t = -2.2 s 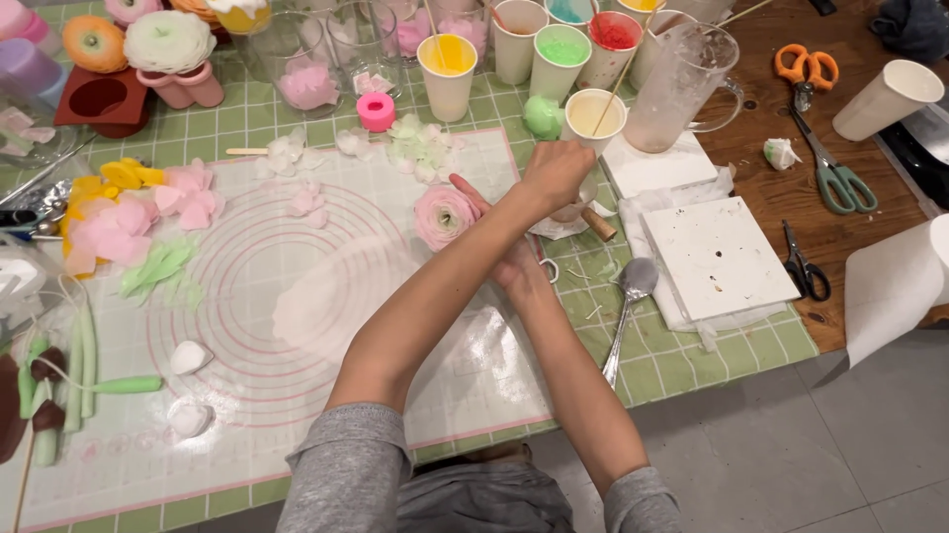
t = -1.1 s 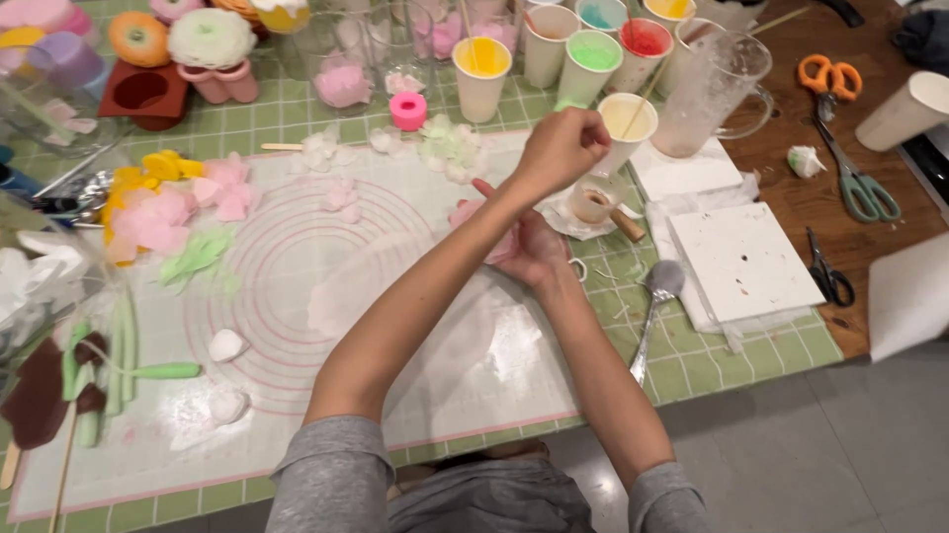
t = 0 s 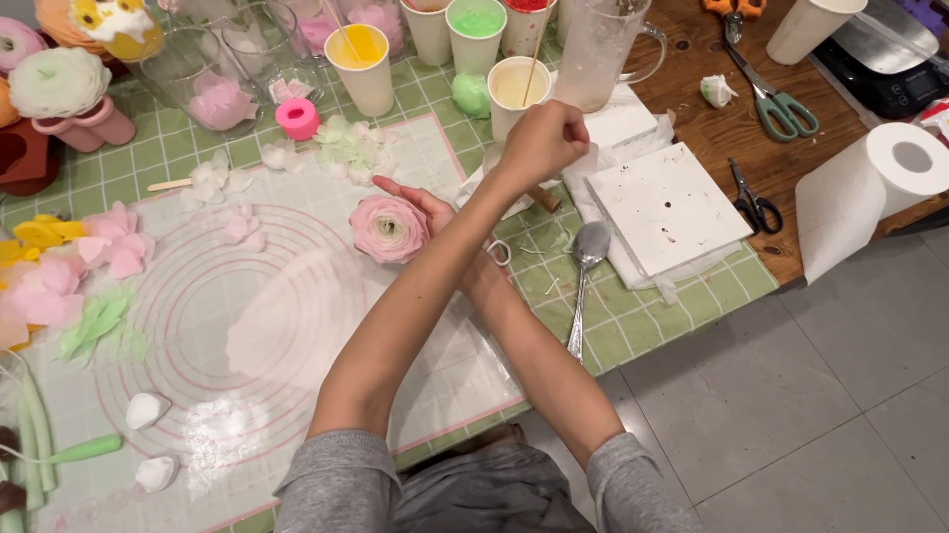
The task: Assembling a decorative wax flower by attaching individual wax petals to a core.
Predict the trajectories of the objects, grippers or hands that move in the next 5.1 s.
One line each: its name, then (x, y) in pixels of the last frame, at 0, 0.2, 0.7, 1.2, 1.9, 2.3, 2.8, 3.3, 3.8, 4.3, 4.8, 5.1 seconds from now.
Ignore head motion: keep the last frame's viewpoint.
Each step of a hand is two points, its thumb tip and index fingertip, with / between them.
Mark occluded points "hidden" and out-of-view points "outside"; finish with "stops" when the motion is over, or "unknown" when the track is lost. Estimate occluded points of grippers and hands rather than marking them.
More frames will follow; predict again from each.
pink layered wax flower: (389, 228) (388, 227) (402, 224) (412, 220) (416, 224) (410, 232) (410, 230) (416, 228) (421, 226) (425, 225) (426, 218) (431, 212)
thin pink wax petal: (583, 152) (575, 152) (483, 151) (394, 179) (400, 195) (401, 204) (395, 203) (396, 201) (398, 199) (401, 199) (424, 187) (428, 180)
left hand: (580, 146)/(580, 143) (573, 143)/(570, 139) (464, 148)/(473, 135) (382, 173)/(389, 167) (386, 192)/(406, 186) (387, 198)/(409, 195) (386, 196)/(402, 194) (384, 195)/(400, 193) (387, 193)/(401, 190) (389, 194)/(404, 191) (378, 172)/(400, 169) (382, 171)/(400, 165)
right hand: (408, 189)/(374, 181) (404, 201)/(378, 181) (424, 184)/(400, 180) (432, 170)/(402, 166) (428, 182)/(393, 187) (420, 189)/(390, 192) (420, 185)/(388, 193) (421, 191)/(395, 196) (427, 189)/(402, 194) (430, 190)/(407, 195) (427, 185)/(402, 177) (434, 181)/(408, 180)

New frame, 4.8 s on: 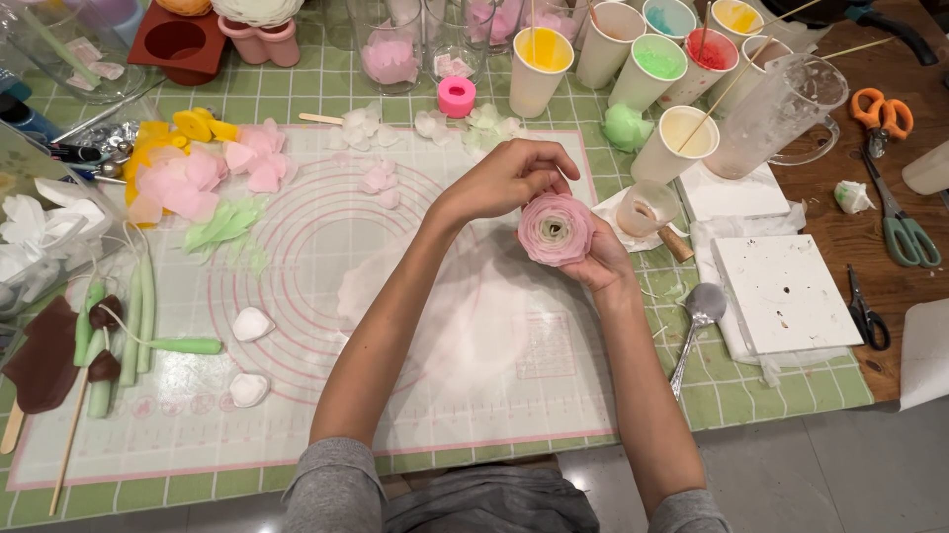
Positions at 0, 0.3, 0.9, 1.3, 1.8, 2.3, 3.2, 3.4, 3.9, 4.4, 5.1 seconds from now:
pink layered wax flower: (556, 230) (559, 225) (587, 214) (573, 208) (575, 203) (575, 216) (541, 205) (534, 204) (545, 213) (556, 227) (556, 229)
thin pink wax petal: hidden hidden hidden hidden hidden (306, 131) hidden hidden hidden (587, 173) (584, 208)
left hand: (550, 176)/(571, 179) (552, 176)/(571, 176) (476, 117)/(492, 109) (98, 85)/(105, 76) (166, 212)/(119, 188) (310, 132)/(304, 122) (651, 197)/(664, 191) (649, 197)/(657, 198) (646, 182)/(653, 187) (582, 161)/(585, 154) (569, 199)/(579, 198)
right hand: (570, 200)/(545, 184) (575, 198)/(548, 188) (609, 190)/(581, 177) (590, 188)/(563, 174) (597, 187)/(572, 170) (595, 196)/(578, 173) (580, 208)/(561, 203) (578, 207)/(557, 204) (579, 201)/(557, 174) (587, 192)/(558, 177) (584, 194)/(548, 187)

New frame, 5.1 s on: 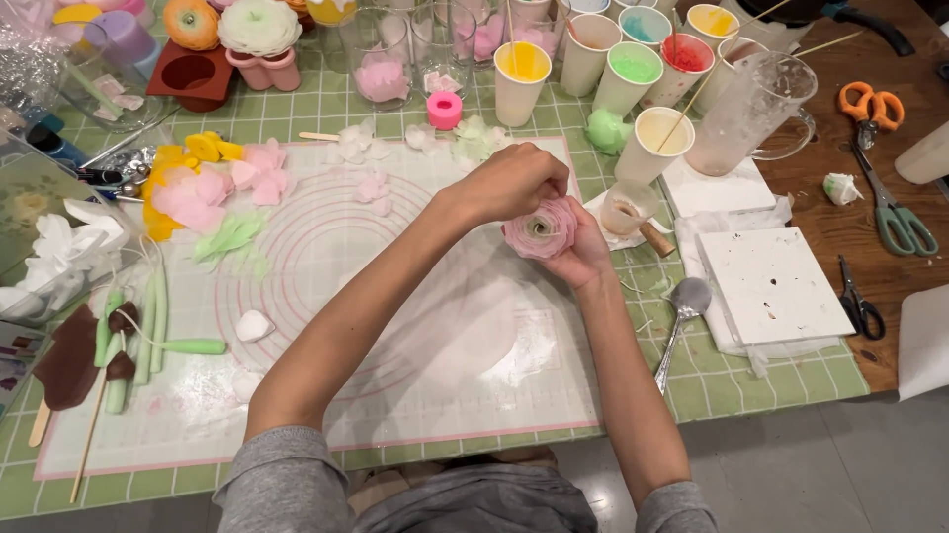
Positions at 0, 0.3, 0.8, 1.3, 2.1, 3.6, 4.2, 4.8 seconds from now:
pink layered wax flower: (540, 227) (539, 228) (540, 227) (542, 227) (545, 225) (565, 192) (556, 198) (552, 204)
left hand: (544, 194)/(554, 193) (537, 198)/(553, 196) (540, 193)/(554, 193) (539, 192)/(552, 194) (541, 189)/(552, 187) (565, 239)/(570, 147) (342, 112)/(324, 81) (215, 215)/(203, 199)
right hand: (564, 192)/(530, 187) (557, 197)/(529, 190) (560, 199)/(530, 194) (560, 197)/(532, 193) (564, 196)/(534, 193) (595, 184)/(584, 150) (576, 184)/(560, 156) (561, 187)/(527, 180)

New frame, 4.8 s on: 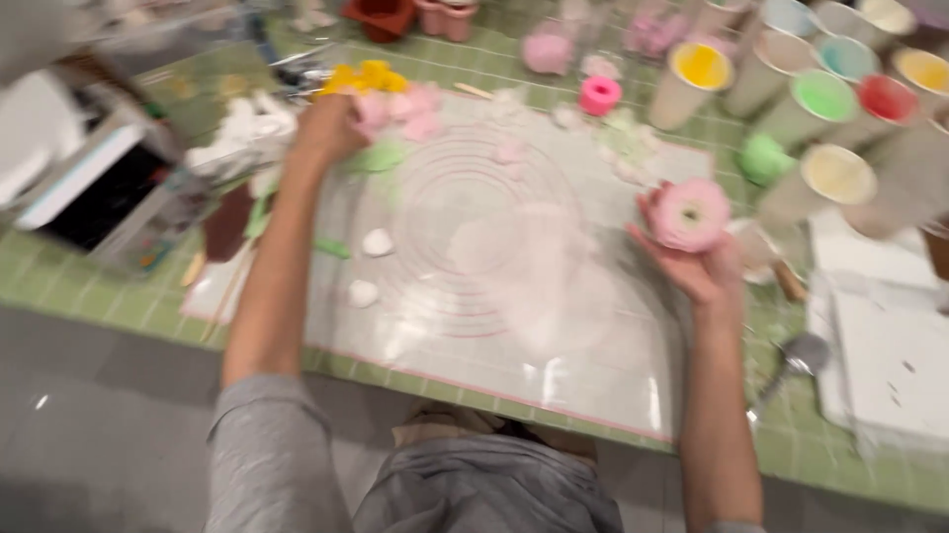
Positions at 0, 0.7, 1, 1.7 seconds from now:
pink layered wax flower: (690, 216) (671, 231) (664, 231) (669, 224)
thin pink wax petal: (366, 116) (670, 87) (823, 191) hidden
left hand: (363, 143)/(358, 127) (665, 83)/(670, 55) (816, 177)/(825, 170) (768, 227)/(774, 213)
right hand: (706, 201)/(670, 185) (695, 211)/(666, 187) (691, 214)/(658, 197) (717, 207)/(668, 184)

